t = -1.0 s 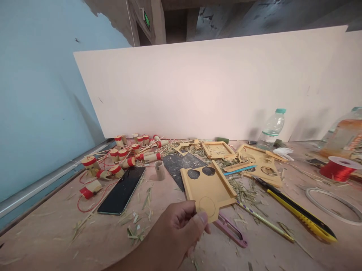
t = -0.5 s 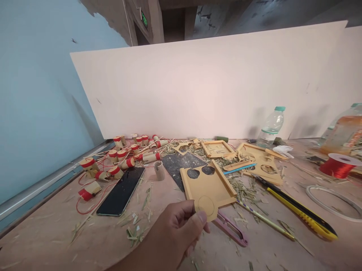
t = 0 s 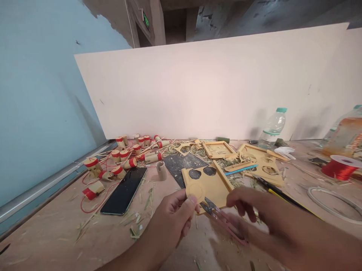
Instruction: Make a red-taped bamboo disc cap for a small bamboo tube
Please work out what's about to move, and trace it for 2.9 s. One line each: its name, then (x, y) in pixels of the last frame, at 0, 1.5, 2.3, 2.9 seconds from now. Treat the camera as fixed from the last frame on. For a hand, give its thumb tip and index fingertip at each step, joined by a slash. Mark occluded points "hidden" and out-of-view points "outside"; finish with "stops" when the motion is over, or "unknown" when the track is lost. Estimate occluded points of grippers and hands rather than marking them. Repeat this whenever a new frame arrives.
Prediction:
tan bamboo disc with drawn circle: (195, 194) (214, 213) (216, 220) (208, 210)
pink thread snips: (225, 222) (236, 202) (236, 202) (233, 201)
left hand: (197, 193)/(195, 212) (221, 216)/(205, 234) (211, 215)/(203, 220) (214, 208)/(206, 237)
right hand: (226, 212)/(232, 218) (218, 202)/(227, 216) (217, 208)/(222, 215) (229, 196)/(221, 220)

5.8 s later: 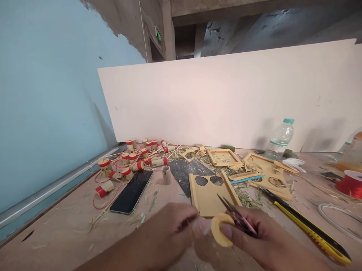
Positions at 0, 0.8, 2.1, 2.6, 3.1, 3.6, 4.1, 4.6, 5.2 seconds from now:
tan bamboo disc with drawn circle: (222, 229) (221, 222) (222, 224) (221, 228) (214, 224) (213, 220) (214, 222) (215, 224) (212, 217)
pink thread snips: (238, 215) (233, 212) (233, 213) (235, 220) (236, 208) (232, 213) (235, 208) (236, 215) (237, 210)
left hand: (204, 219)/(193, 238) (128, 188)/(128, 181) unknown
right hand: (216, 221)/(232, 242) (217, 216)/(238, 230) (216, 217)/(240, 229) (216, 223)/(238, 237) (219, 210)/(230, 226) (214, 223)/(228, 232) (217, 215)/(224, 230) (218, 231)/(223, 241) (221, 210)/(227, 236)

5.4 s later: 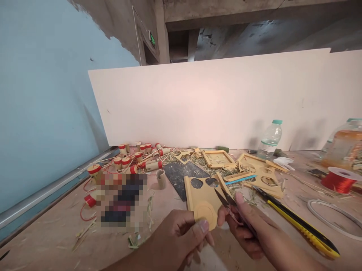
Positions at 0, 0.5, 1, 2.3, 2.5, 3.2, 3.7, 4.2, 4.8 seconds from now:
tan bamboo disc with drawn circle: (205, 215) (215, 238) (210, 229) (208, 234) (208, 235) (216, 247) (208, 222) (209, 223) (210, 229)
pink thread snips: (233, 208) (234, 210) (228, 215) (220, 224) (220, 224) (234, 225) (230, 216) (223, 218) (224, 212)
left hand: (211, 218)/(209, 248) (224, 242)/(212, 262) (218, 225)/(211, 250) (218, 227)/(226, 261) (217, 230)/(224, 262) (220, 240)/(202, 256) (215, 222)/(208, 257) (216, 220)/(215, 262) (220, 227)/(208, 263)
right hand: (231, 190)/(222, 225) (212, 227)/(228, 235) (222, 207)/(232, 240) (220, 216)/(226, 256) (219, 218)/(230, 257) (209, 244)/(233, 247) (226, 205)/(239, 242) (222, 213)/(229, 251) (222, 206)/(228, 243)

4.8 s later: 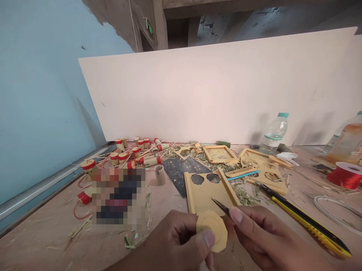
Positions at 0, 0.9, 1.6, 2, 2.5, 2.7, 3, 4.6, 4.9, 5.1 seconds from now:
tan bamboo disc with drawn circle: (212, 230) (215, 220) (214, 227) (202, 205) (202, 207) (202, 207) (201, 205) stops
pink thread snips: (227, 212) (237, 215) (238, 215) (223, 218) stops
left hand: (224, 230)/(210, 267) (223, 229)/(214, 251) (213, 221)/(207, 250) (203, 200)/(193, 229) (201, 202)/(195, 231) (202, 201)/(194, 231) (202, 201)/(194, 230) (206, 203)/(195, 210) (206, 202)/(197, 209) (205, 200)/(196, 208)
right hand: (226, 205)/(231, 244) (215, 222)/(238, 240) (219, 216)/(231, 240) (228, 212)/(228, 249) unknown

